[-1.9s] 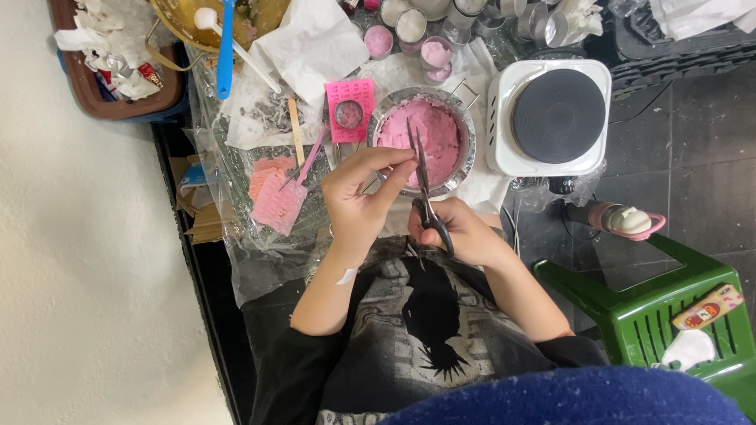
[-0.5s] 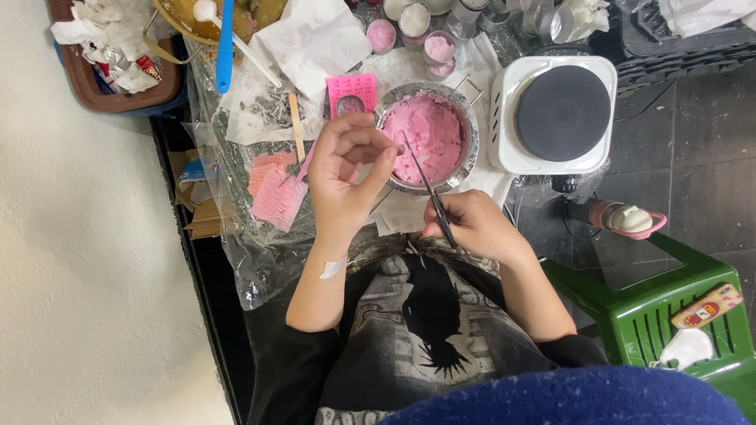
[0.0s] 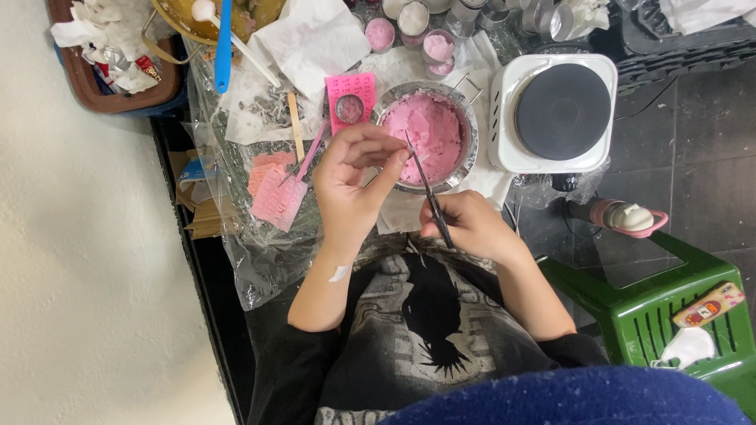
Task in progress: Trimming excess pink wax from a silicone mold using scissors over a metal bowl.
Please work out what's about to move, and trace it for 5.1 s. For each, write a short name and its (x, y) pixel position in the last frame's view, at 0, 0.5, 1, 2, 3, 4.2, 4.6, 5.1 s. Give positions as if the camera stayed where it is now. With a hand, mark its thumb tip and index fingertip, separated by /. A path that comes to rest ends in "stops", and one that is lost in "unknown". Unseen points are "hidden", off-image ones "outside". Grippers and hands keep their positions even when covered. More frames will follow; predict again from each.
black-handled scissors: (430, 195) (429, 194) (435, 186) (439, 190) (442, 188) (436, 230) (485, 212) (492, 203)
tiny pink wax piece: (409, 151) (411, 151) (416, 146) (425, 138) (430, 142) (353, 137) hidden hidden
left hand: (401, 157)/(382, 128) (406, 158)/(389, 137) (367, 133)/(352, 110) (421, 145)/(414, 104) (424, 141)/(423, 92) (352, 149)/(348, 146) (379, 171)/(369, 167) (298, 196)/(287, 178)
right hand: (418, 234)/(430, 225) (420, 235)/(433, 231) (428, 226)/(439, 231) (469, 231)/(446, 250) (473, 221)/(450, 247) (425, 217)/(445, 213) (444, 225)/(461, 221) (464, 229)/(459, 219)

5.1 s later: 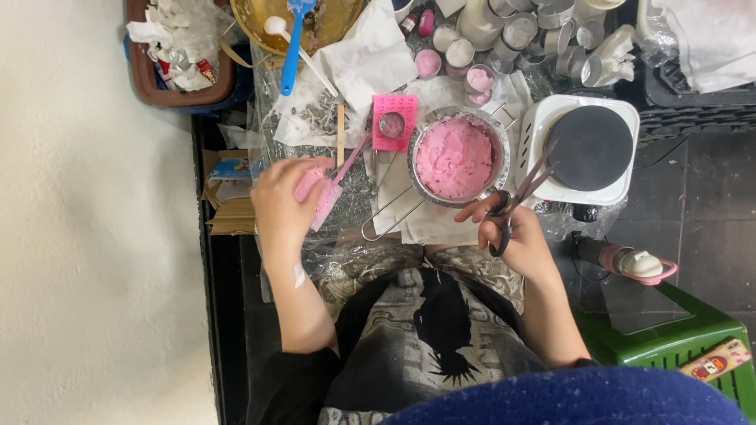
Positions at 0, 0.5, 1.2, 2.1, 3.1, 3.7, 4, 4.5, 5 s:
black-handled scissors: (512, 205) (516, 203) (510, 202) (528, 170) (495, 192) (500, 180) (500, 177) (497, 189) (518, 172)
pale pink textured wax sheet: (318, 192) (327, 192) (295, 196) (434, 177) (434, 170) (437, 172) (431, 171) (417, 164) (424, 168)
left hand: (328, 183)/(321, 165) (345, 194)/(331, 163) (297, 180)/(285, 172) (417, 180)/(414, 156) (436, 180)/(432, 164) (437, 182)/(432, 167) (434, 182)/(426, 166) (420, 182)/(427, 172) (429, 185)/(428, 176)
right hand: (484, 227)/(478, 221) (491, 226)/(481, 222) (479, 225)/(471, 221) (465, 181)/(473, 176) (449, 181)/(455, 167) (446, 184)/(455, 177) (444, 184)/(451, 176) (449, 184)/(457, 181) (459, 175)/(468, 162)

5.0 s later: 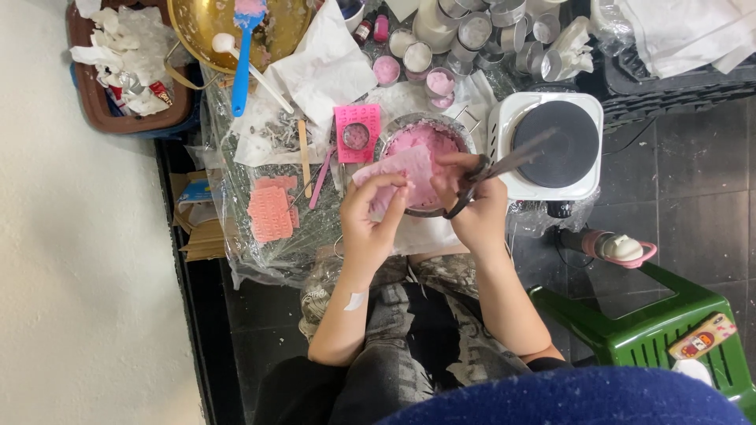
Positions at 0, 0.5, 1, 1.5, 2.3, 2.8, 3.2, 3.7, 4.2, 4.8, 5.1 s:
black-handled scissors: (491, 171) (516, 165) (512, 167) (486, 176) (489, 190) (455, 211) (424, 231) (425, 225) stops
pale pink textured wax sheet: (396, 176) (437, 168) (422, 178) (400, 167) (394, 179) (377, 166) stops
left hand: (404, 192)/(402, 183) (343, 144)/(334, 145) (398, 197)/(394, 158) (401, 194)/(385, 172) (411, 206)/(395, 173) (388, 193)/(377, 164) (384, 190)/(372, 167) (385, 195)/(366, 167) (387, 198)/(370, 167) stops
right hand: (433, 178)/(441, 165) (469, 169)/(472, 169) (456, 177)/(459, 176) (433, 197)/(434, 189) (432, 205)/(433, 194) (460, 252)/(440, 246) (423, 276)/(418, 267) (422, 273)/(429, 269) (420, 269)/(431, 265) stops

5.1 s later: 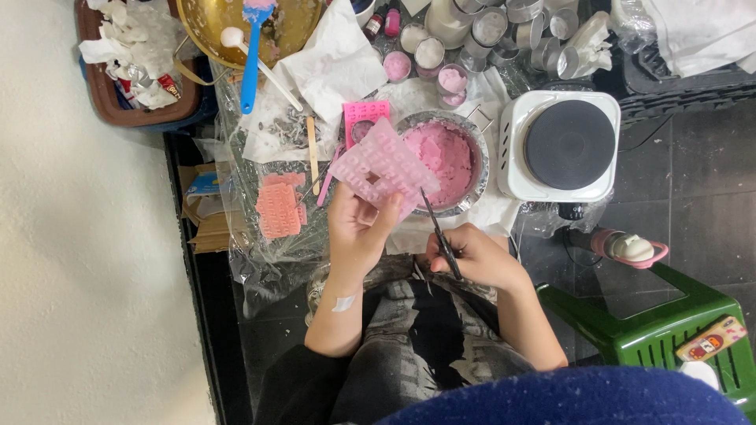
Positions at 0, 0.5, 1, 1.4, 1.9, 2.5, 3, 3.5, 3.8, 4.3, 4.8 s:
black-handled scissors: (436, 227) (442, 229) (443, 231) (441, 226) (442, 226) (472, 226) (461, 230) (466, 229) (466, 225) (480, 215) (470, 214)
pale pink textured wax sheet: (384, 168) (388, 167) (388, 162) (395, 162) (395, 160) (393, 148) (427, 159) (434, 161) (437, 156) (418, 138) (420, 147)
left hand: (397, 199)/(381, 167) (397, 198)/(386, 166) (394, 190)/(383, 156) (401, 189)/(394, 157) (398, 188)/(394, 166) (386, 167)/(385, 144) (413, 178)/(418, 160) (420, 182)/(428, 166) (425, 176)/(428, 154) (428, 159)/(424, 136) (432, 174)/(423, 145)
right hand: (429, 270)/(437, 260) (434, 270)/(446, 258) (438, 275)/(450, 261) (433, 266)/(443, 257) (435, 267)/(447, 253) (474, 274)/(487, 260) (463, 274)/(478, 261) (470, 274)/(483, 264) (467, 265)/(482, 261) (470, 252)/(480, 244) (468, 263)/(471, 258)

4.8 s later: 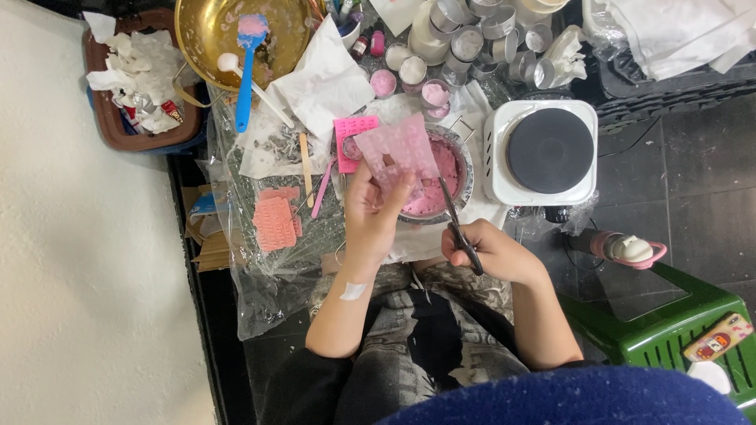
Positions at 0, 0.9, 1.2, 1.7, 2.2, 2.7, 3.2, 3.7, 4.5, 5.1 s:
black-handled scissors: (454, 217) (452, 215) (452, 215) (453, 218) (455, 224) (455, 226) (450, 223) (452, 220) (469, 219) (470, 222)
pale pink textured wax sheet: (398, 153) (401, 160) (404, 160) (407, 163) (408, 162) (411, 162) (395, 156) (402, 163) (400, 152) (407, 162)
left hand: (410, 178)/(401, 152) (417, 187)/(403, 158) (417, 186)/(404, 158) (419, 186)/(409, 160) (414, 185)/(409, 156) (409, 186)/(411, 155) (407, 179)/(403, 158) (415, 180)/(407, 157) (395, 170)/(399, 156) (402, 183)/(405, 170)
right hand: (453, 264)/(458, 260) (453, 262)/(456, 260) (455, 266)/(457, 260) (451, 268)/(458, 261) (454, 268)/(469, 263) (462, 270)/(475, 267) (445, 266)/(460, 256) (439, 258)/(458, 250) (472, 262)/(493, 250) (477, 263)/(500, 251)

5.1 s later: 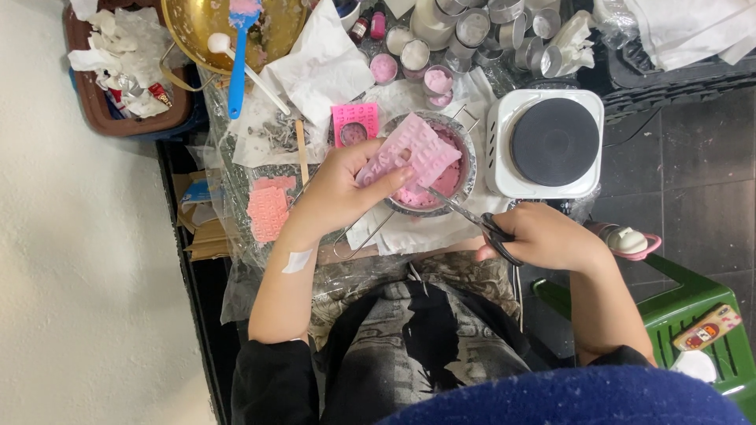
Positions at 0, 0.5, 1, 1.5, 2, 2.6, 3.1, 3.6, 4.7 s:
black-handled scissors: (472, 217) (468, 211) (467, 209) (466, 212) (475, 205) (449, 212) (447, 213) (451, 220) (455, 221)
pale pink textured wax sheet: (411, 156) (411, 150) (412, 148) (417, 152) (397, 126) (395, 160) (400, 162) (405, 161) (413, 156)
left hand: (406, 177)/(409, 163) (408, 172)/(410, 153) (409, 169)/(412, 146) (415, 171)/(415, 152) (395, 146)/(398, 133) (413, 182)/(405, 166) (417, 186)/(410, 166) (408, 184)/(408, 167) (411, 181)/(411, 169)
right hand: (479, 259)/(502, 246) (475, 252)/(507, 239) (473, 250)/(511, 237) (472, 250)/(505, 241) (477, 248)/(509, 234) (449, 260)/(454, 257) (449, 266)/(452, 264) (455, 268)/(468, 266) (454, 262)/(474, 262)

